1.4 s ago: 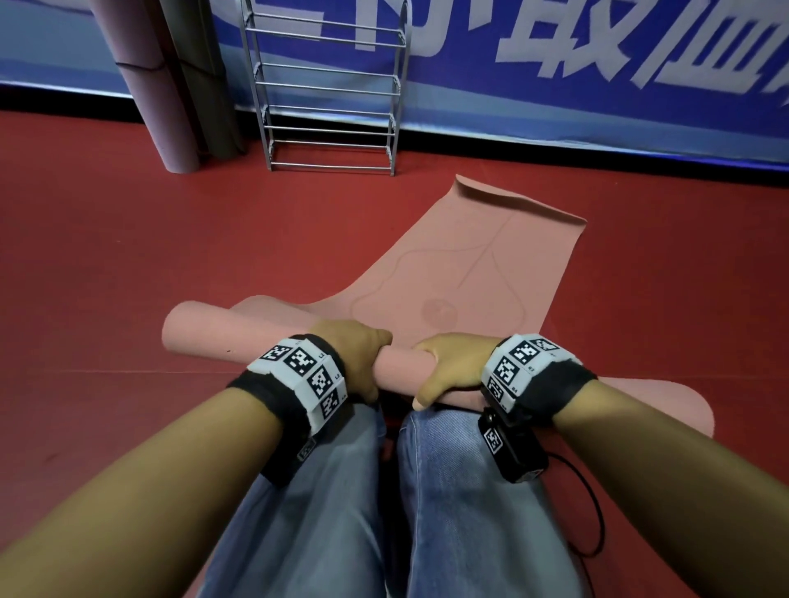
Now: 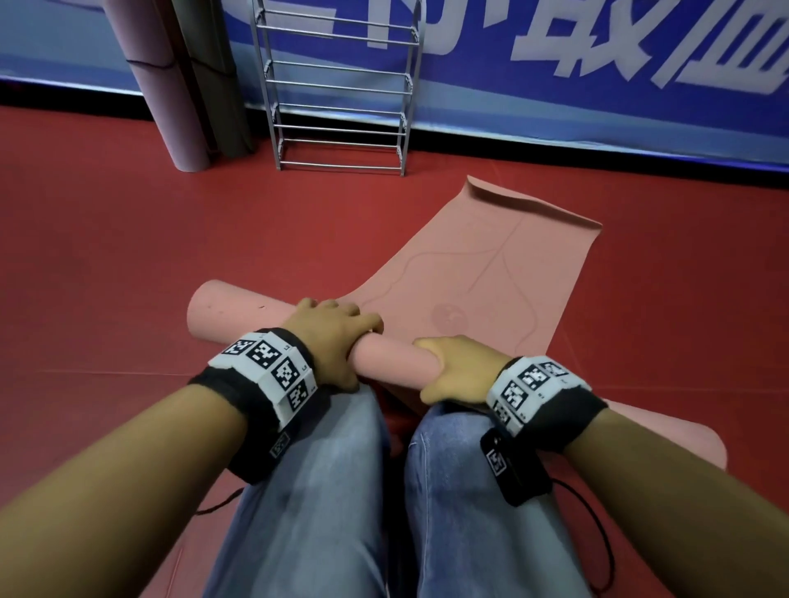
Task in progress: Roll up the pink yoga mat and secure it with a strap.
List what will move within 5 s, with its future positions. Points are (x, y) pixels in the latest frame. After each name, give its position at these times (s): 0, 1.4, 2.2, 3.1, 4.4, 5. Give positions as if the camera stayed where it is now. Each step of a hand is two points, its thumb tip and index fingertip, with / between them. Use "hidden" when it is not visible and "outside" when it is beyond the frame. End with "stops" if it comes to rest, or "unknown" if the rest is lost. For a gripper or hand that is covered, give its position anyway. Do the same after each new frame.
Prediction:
pink yoga mat: (401, 356) (418, 341) (418, 345) (425, 352) (416, 364) (413, 360)
left hand: (355, 385)/(376, 333) (369, 378)/(401, 302) (349, 385)/(370, 352) (383, 397)/(389, 340) (394, 412)/(407, 352) (385, 404)/(407, 332)
right hand: (424, 404)/(416, 376) (449, 399)/(446, 366) (461, 399)/(441, 356) (454, 408)/(420, 333) (433, 417)/(415, 349) (429, 408)/(411, 350)

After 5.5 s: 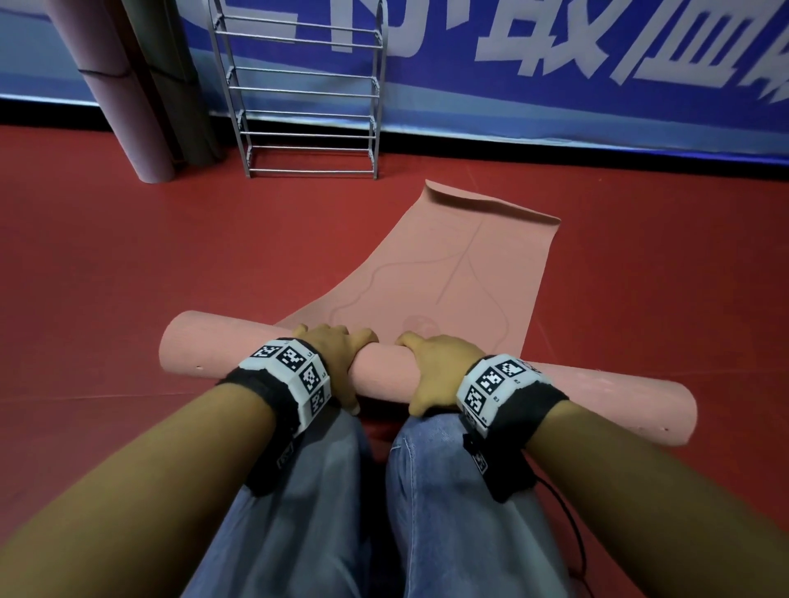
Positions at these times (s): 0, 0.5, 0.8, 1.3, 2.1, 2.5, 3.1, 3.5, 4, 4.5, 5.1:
left hand: (357, 412)/(372, 347) (354, 389)/(362, 343) (354, 422)/(379, 364) (334, 403)/(341, 354) (344, 411)/(349, 345) (351, 414)/(348, 344) (353, 417)/(352, 350) (350, 392)/(354, 354) (341, 390)/(352, 363) (357, 431)/(364, 356) (357, 420)/(376, 336)
right hand: (408, 420)/(396, 353) (421, 402)/(391, 349) (431, 427)/(404, 377) (425, 401)/(384, 342) (419, 413)/(397, 348) (408, 435)/(384, 338) (401, 422)/(384, 333) (410, 394)/(389, 337) (435, 400)/(408, 349) (425, 420)/(391, 349) (411, 418)/(379, 336)

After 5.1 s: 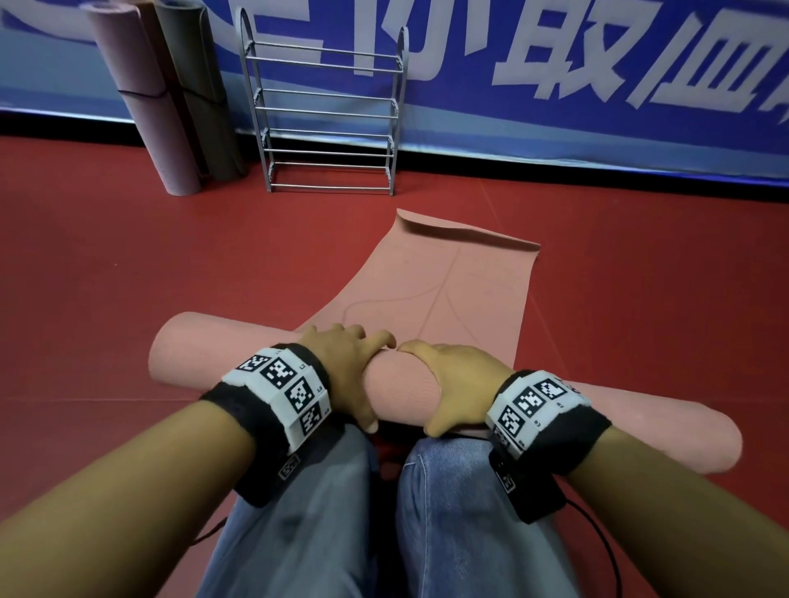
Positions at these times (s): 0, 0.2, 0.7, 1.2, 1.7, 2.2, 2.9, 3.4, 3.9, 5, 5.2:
pink yoga mat: (402, 382) (400, 381) (404, 375) (403, 374) (405, 370) (416, 367) (413, 375) (404, 375) (405, 369) (409, 377) (410, 378)
left hand: (371, 433)/(392, 351) (365, 440)/(386, 355) (365, 423)/(382, 365) (362, 426)/(381, 349) (374, 416)/(382, 357) (385, 398)/(388, 358) (366, 430)/(394, 347) (373, 425)/(390, 346) (372, 405)/(388, 345) (359, 431)/(388, 337) (361, 429)/(385, 347)
right hand: (425, 434)/(394, 350) (422, 430)/(393, 352) (427, 433)/(405, 345) (424, 422)/(407, 343) (426, 414)/(409, 341) (444, 405)/(419, 347) (442, 427)/(414, 341) (429, 427)/(400, 343) (417, 416)/(403, 330) (450, 424)/(416, 356) (448, 429)/(411, 345)

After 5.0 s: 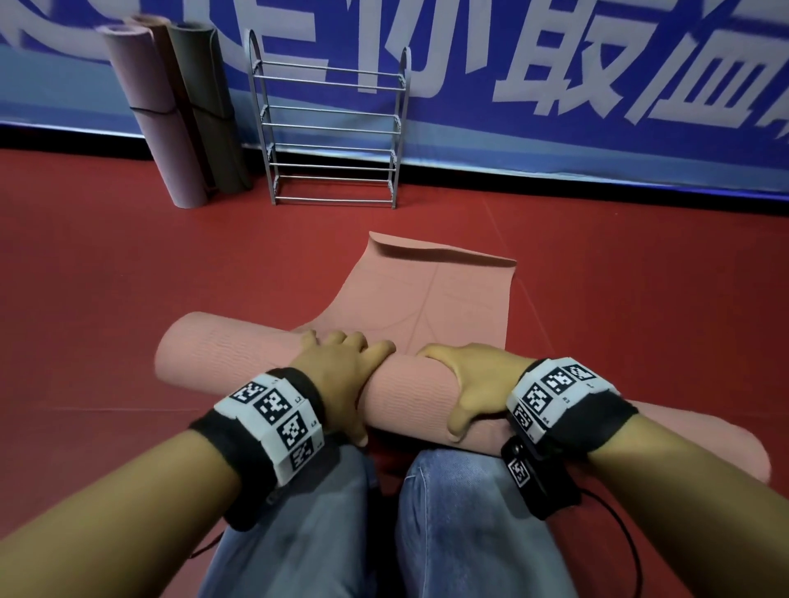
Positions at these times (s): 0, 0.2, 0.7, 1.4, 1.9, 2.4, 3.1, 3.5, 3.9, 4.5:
pink yoga mat: (409, 390) (411, 391) (403, 384) (399, 380) (399, 379) (418, 379) (409, 383) (410, 385) (427, 387) (424, 382)
left hand: (360, 444)/(389, 350) (361, 442)/(386, 360) (367, 427)/(381, 363) (362, 412)/(378, 362) (363, 409)/(381, 349) (381, 412)/(389, 359) (383, 434)/(386, 366) (383, 437)/(387, 350) (389, 438)/(415, 351) (387, 435)/(394, 367)
right hand: (450, 437)/(416, 369) (448, 443)/(412, 358) (429, 438)/(394, 344) (419, 440)/(401, 340) (422, 416)/(400, 345) (453, 418)/(412, 358) (430, 439)/(401, 335) (432, 432)/(398, 347) (467, 428)/(427, 361) (452, 432)/(417, 334)

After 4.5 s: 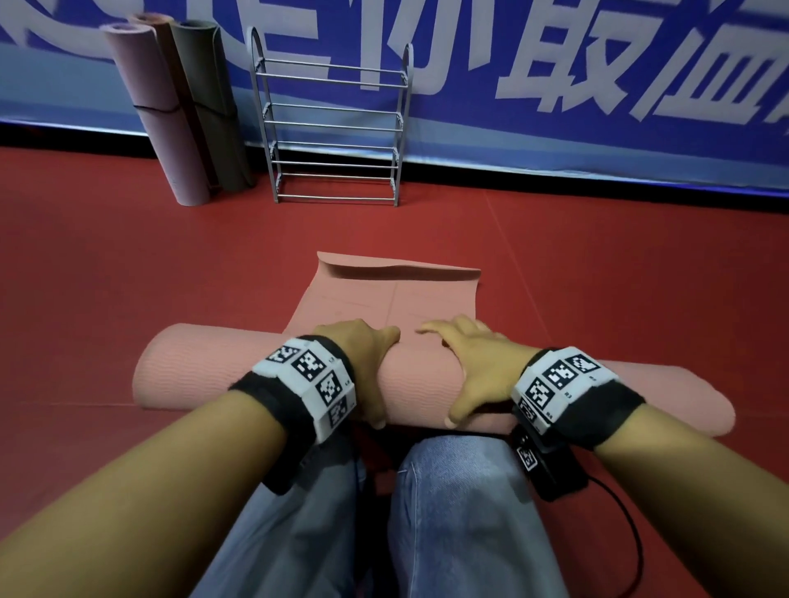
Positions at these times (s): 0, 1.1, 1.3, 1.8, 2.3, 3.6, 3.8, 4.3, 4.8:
pink yoga mat: (419, 377) (413, 375) (411, 389) (404, 386) (403, 377) (412, 382) (405, 377) (389, 373) (393, 371)
left hand: (381, 429)/(389, 362) (372, 409)/(389, 347) (363, 432)/(380, 368) (365, 428)/(387, 357) (364, 430)/(390, 340) (353, 424)/(378, 361) (352, 417)/(378, 361) (346, 440)/(376, 328) (358, 417)/(378, 335)
right hand: (446, 428)/(413, 330) (448, 419)/(417, 353) (449, 440)/(413, 366) (435, 455)/(404, 340) (430, 425)/(405, 328) (457, 433)/(407, 356) (436, 428)/(403, 325) (413, 415)/(387, 333) (420, 421)/(389, 325)

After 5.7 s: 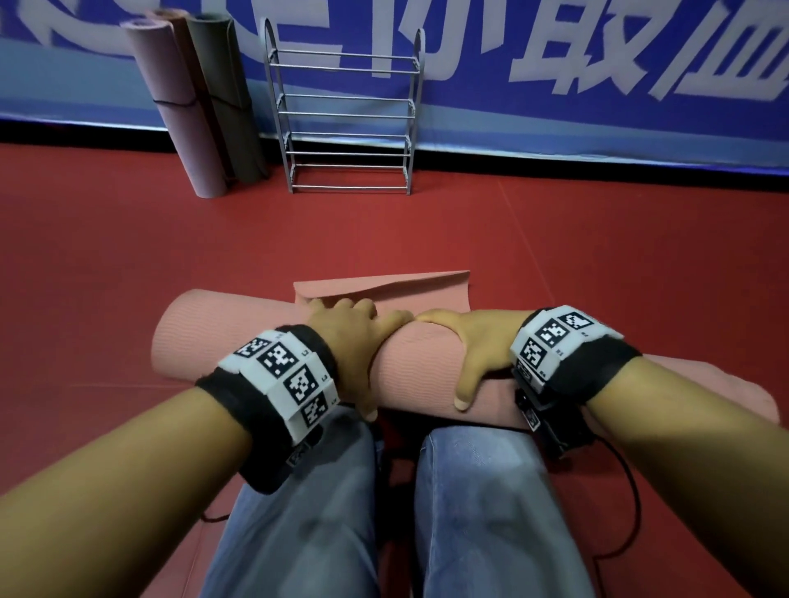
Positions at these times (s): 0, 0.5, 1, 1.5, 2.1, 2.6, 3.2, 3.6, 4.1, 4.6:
pink yoga mat: (419, 364) (414, 355) (411, 350) (407, 350) (443, 348) (384, 348) (377, 351) (388, 351) (397, 347) (406, 357)
left hand: (372, 420)/(409, 315) (376, 397)/(402, 322) (375, 397)/(396, 313) (366, 400)/(393, 303) (406, 381)/(434, 301) (353, 396)/(367, 314) (342, 391)/(359, 328) (356, 402)/(369, 313) (364, 383)/(374, 319) (370, 396)/(389, 322)
right hand: (457, 411)/(408, 322) (424, 409)/(410, 309) (422, 399)/(407, 299) (419, 401)/(399, 301) (469, 385)/(438, 303) (414, 383)/(372, 306) (408, 402)/(368, 312) (408, 386)/(377, 312) (429, 391)/(386, 307) (437, 399)/(393, 314)

